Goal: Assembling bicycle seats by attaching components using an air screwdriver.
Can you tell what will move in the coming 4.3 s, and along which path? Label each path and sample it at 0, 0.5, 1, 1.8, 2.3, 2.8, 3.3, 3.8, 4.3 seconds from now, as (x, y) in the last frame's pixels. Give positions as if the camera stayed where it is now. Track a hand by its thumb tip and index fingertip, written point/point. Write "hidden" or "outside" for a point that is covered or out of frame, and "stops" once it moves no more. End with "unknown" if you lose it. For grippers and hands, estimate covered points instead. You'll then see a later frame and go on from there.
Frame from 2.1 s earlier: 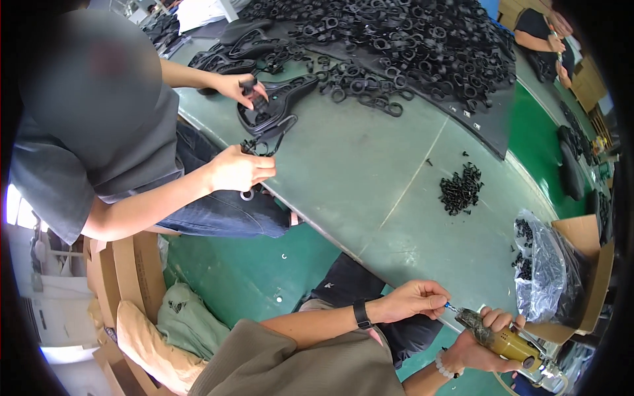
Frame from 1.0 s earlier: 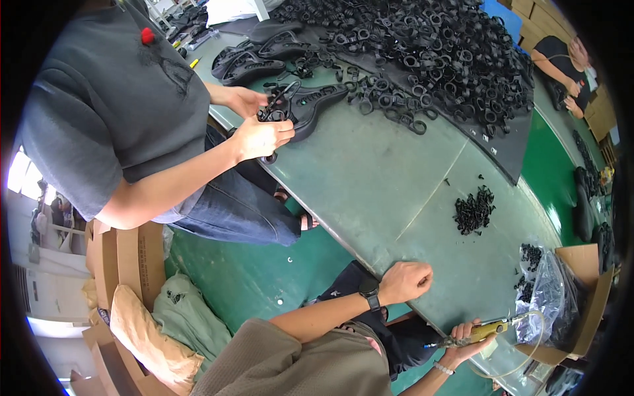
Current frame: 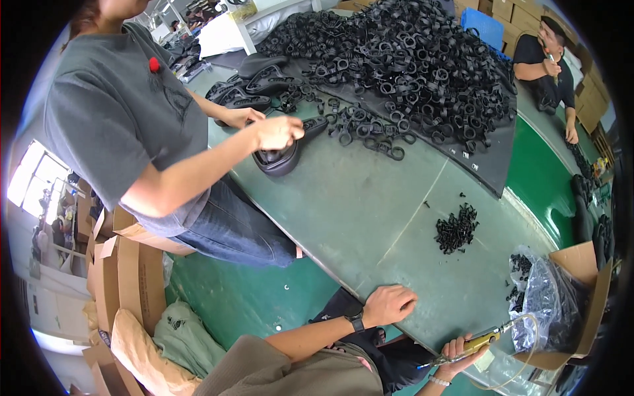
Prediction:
left hand: (412, 301)/(412, 298) (414, 301)/(413, 299) (412, 302)/(412, 300) (411, 301)/(412, 299) (411, 301)/(411, 299) (411, 301)/(411, 300) (412, 301)/(412, 300) (412, 301)/(412, 299) (309, 233)/(306, 228)

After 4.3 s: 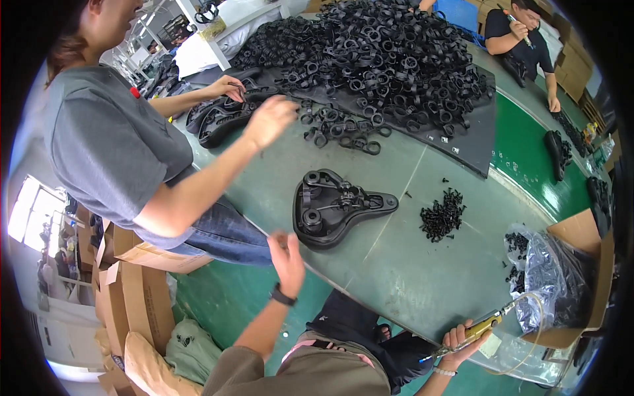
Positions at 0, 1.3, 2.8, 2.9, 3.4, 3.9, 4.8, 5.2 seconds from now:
yellow air screwdriver: (474, 332) (482, 370) (498, 386) (499, 385) (511, 362) (506, 326) (495, 374) (497, 371)
black bicycle seat: (335, 207) (456, 308) (463, 306) (463, 306) (465, 316) (452, 325) (611, 206) (611, 206)
left hand: (294, 238)/(291, 234) (441, 317)/(449, 286) (440, 334)/(448, 330) (440, 333)/(449, 329) (464, 307)/(485, 291) (460, 312)/(480, 304) (457, 224)/(455, 219) (447, 226)/(445, 221)
right hand: (492, 332)/(469, 323) outside/(497, 343) outside/(520, 366) outside/(520, 364) (491, 393)/(522, 334) (501, 343)/(505, 304) outside/(502, 346) (498, 393)/(502, 343)

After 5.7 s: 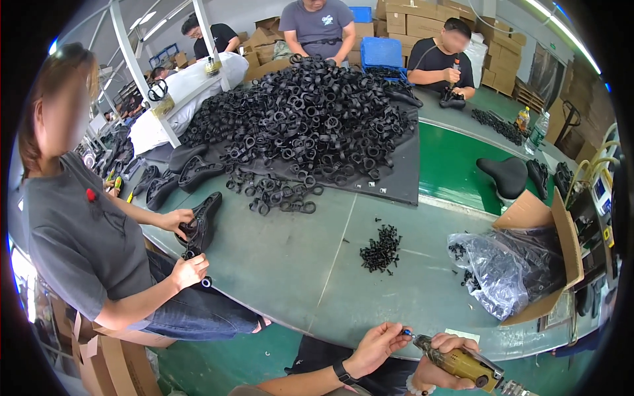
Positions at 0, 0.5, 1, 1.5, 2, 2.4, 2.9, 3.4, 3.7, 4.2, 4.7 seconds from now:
yellow air screwdriver: (462, 363) (465, 364) (462, 361) (463, 353) (463, 342) (459, 341) (456, 351) (459, 341) (460, 341) (461, 343) (466, 346)
black bicycle seat: (201, 224) (201, 224) (201, 224) (201, 224) (201, 224) (201, 224) (201, 224) (201, 224) (201, 224) (201, 224) (267, 266)
left hand: (397, 324)/(401, 329) (390, 325)/(399, 327) (388, 328)/(396, 333) (398, 344)/(407, 336) outside (339, 367)/(299, 249) (304, 228)/(271, 110) (322, 232)/(317, 166) (348, 254)/(347, 193) (279, 261)/(271, 233) (242, 278)/(239, 272)
right hand: (472, 388)/(469, 338) (472, 387)/(471, 338) (477, 378)/(468, 339) (489, 361)/(469, 336) (481, 340)/(457, 331) (477, 340)/(453, 330) (473, 350)/(450, 345) (473, 344)/(449, 335) (475, 345)/(450, 337) (479, 343)/(456, 335) (485, 352)/(459, 340)

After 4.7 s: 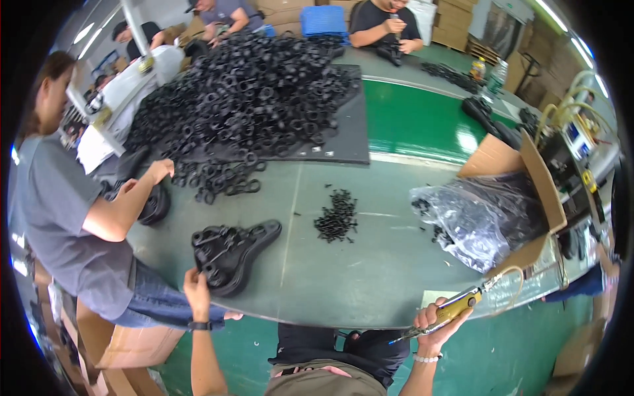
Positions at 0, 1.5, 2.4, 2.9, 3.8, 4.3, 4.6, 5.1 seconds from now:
yellow air screwdriver: (452, 309) (402, 330) (430, 353) (443, 351) (446, 302) (440, 290) (464, 330) (447, 325)
black bicycle seat: (230, 255) (378, 283) (375, 293) (375, 293) (382, 299) (379, 306) (420, 188) (469, 103)
left hand: (206, 273)/(202, 267) (366, 302)/(360, 279) (354, 246)/(350, 241) (363, 319)/(371, 309) (389, 289)/(405, 273) (391, 285)/(405, 269) (391, 207)/(374, 194) (333, 230)/(327, 225)
right hand: (474, 313)/(443, 304) (397, 368)/(393, 297) (437, 389)/(432, 321) (463, 385)/(450, 321) (442, 331)/(443, 274) (433, 307)/(428, 270) (470, 361)/(467, 297) (448, 352)/(437, 300)

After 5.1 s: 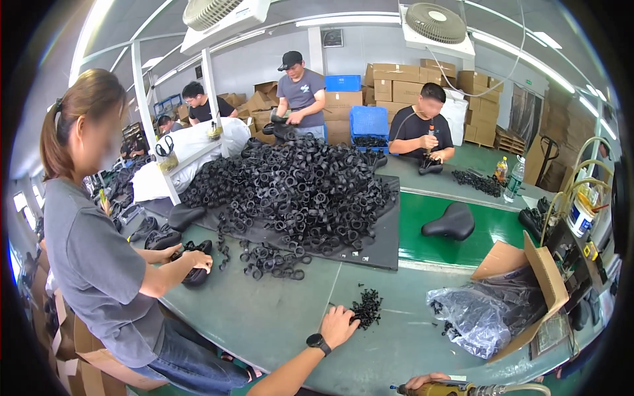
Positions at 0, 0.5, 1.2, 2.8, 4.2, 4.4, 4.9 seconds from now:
yellow air screwdriver: (441, 390) outside outside outside (402, 383) (425, 391) outside
black bicycle seat: (196, 265) (196, 265) (196, 265) (361, 360) (387, 364) stops
left hand: (357, 320)/(352, 315) (345, 331)/(341, 333) (366, 384)/(373, 382) (338, 345)/(339, 336) (364, 356)/(361, 342) (365, 329)/(363, 325) (363, 359)/(365, 355)
right hand: outside/(435, 372) outside/(434, 378) outside/(438, 382) outside/(454, 385) (390, 395)/(389, 361) outside/(422, 369) outside/(450, 376)

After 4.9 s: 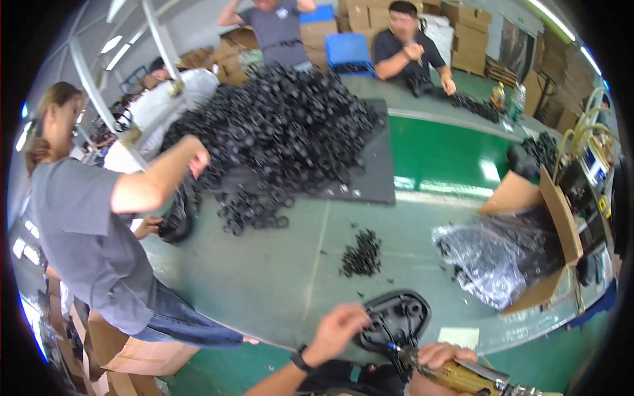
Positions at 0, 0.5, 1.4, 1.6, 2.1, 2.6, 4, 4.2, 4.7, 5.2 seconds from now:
yellow air screwdriver: (461, 376) (443, 355) (468, 371) (452, 357) (432, 328) (480, 370) (442, 369) (436, 368) (456, 362) outside
black bicycle seat: (394, 323) (394, 323) (395, 336) (386, 338) (381, 340) (416, 248) (440, 198) stops
black bicycle seat: (176, 218) (176, 218) (176, 218) (176, 218) (176, 218) (176, 218) (176, 218) (176, 218) (229, 278) (387, 328)
left hand: (361, 319)/(363, 314) (381, 341)/(390, 339) (396, 329)/(406, 305) (395, 330)/(406, 311) (399, 329)/(409, 311) (400, 245)/(386, 233) (373, 351)/(380, 343) (366, 354)/(373, 345) (213, 303)/(211, 300) (375, 304)/(376, 290)
right hand: outside/(464, 350) (483, 381)/(465, 336) outside/(472, 342) (447, 386)/(449, 327) (412, 335)/(416, 305) outside/(476, 345) (455, 394)/(435, 343) (454, 391)/(430, 343) (487, 373)/(456, 342) outside/(463, 374)

